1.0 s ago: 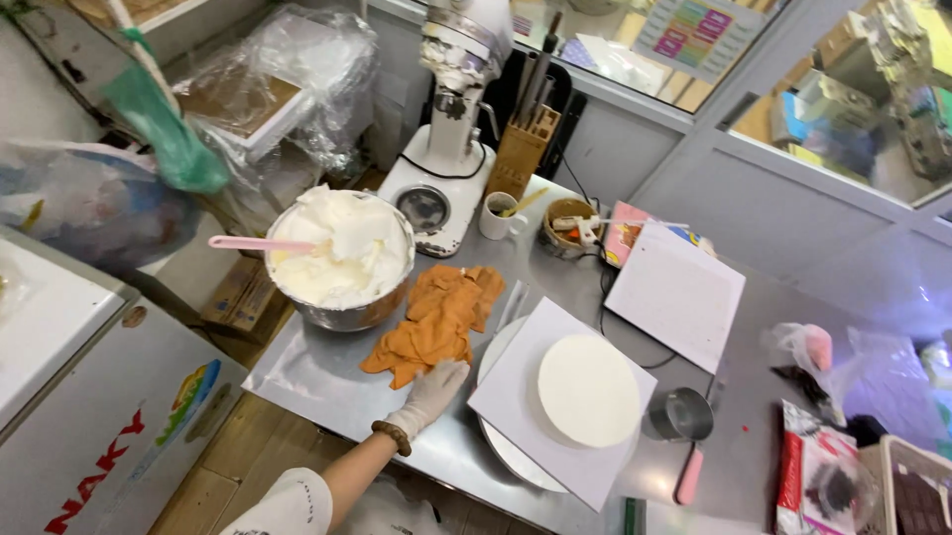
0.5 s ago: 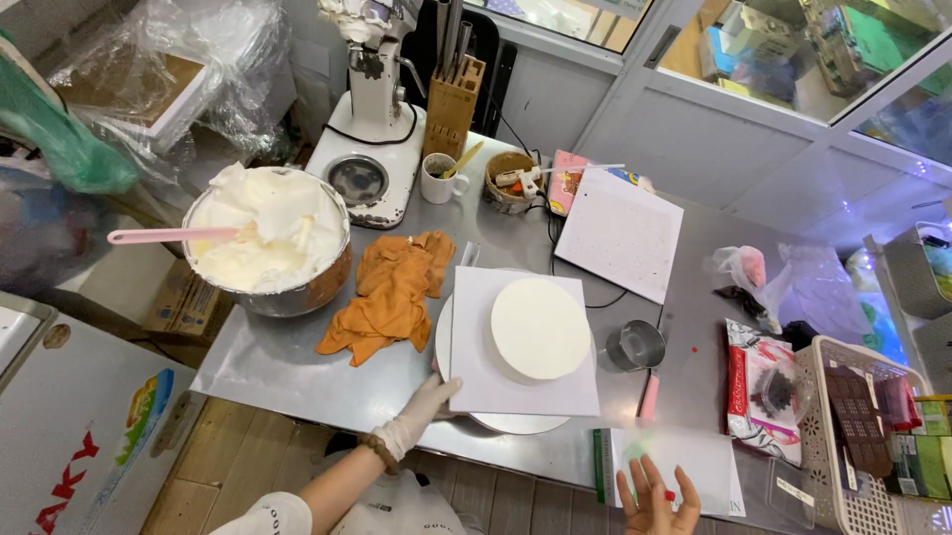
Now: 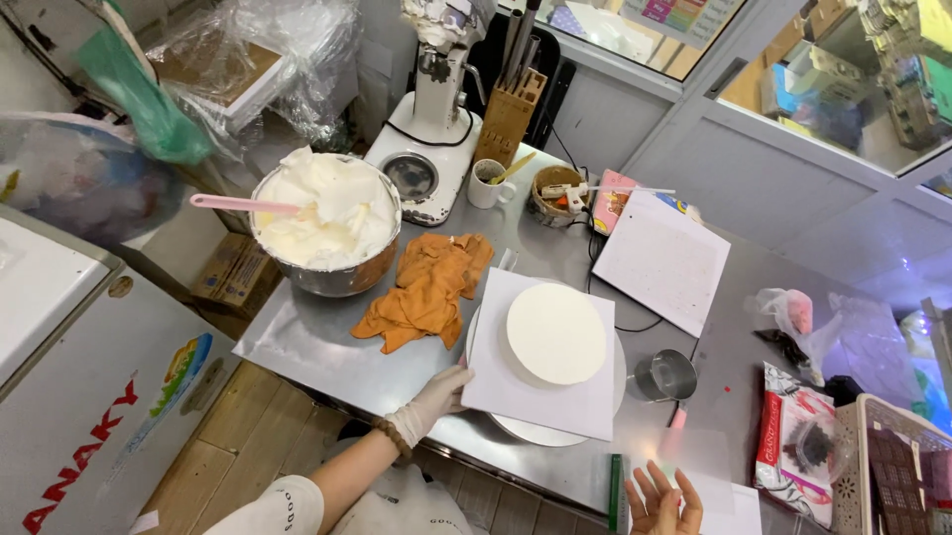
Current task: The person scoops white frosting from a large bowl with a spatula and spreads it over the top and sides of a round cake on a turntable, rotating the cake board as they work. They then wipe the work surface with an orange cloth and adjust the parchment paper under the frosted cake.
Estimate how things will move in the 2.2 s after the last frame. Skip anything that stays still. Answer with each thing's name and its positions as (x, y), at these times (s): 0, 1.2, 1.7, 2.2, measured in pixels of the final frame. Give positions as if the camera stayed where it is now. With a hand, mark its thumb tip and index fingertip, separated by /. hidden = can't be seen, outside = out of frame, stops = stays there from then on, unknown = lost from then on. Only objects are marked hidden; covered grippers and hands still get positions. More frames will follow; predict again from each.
round white frosted cake: (556, 333) (533, 347) stops
square white cake board: (538, 357) (519, 376) (522, 363) (520, 367)
round cake turntable: (543, 366) (513, 387) (517, 376) (517, 378)
clear plastic smoothing sheet: (689, 464) (527, 358) (577, 343) (544, 340)
left hand: (471, 371)/(477, 370) (430, 368)/(445, 378) (431, 359)/(449, 371) (424, 355)/(445, 366)
right hand: (677, 491)/(677, 476) (525, 349)/(530, 334) (588, 335)/(601, 320) (552, 323)/(561, 307)

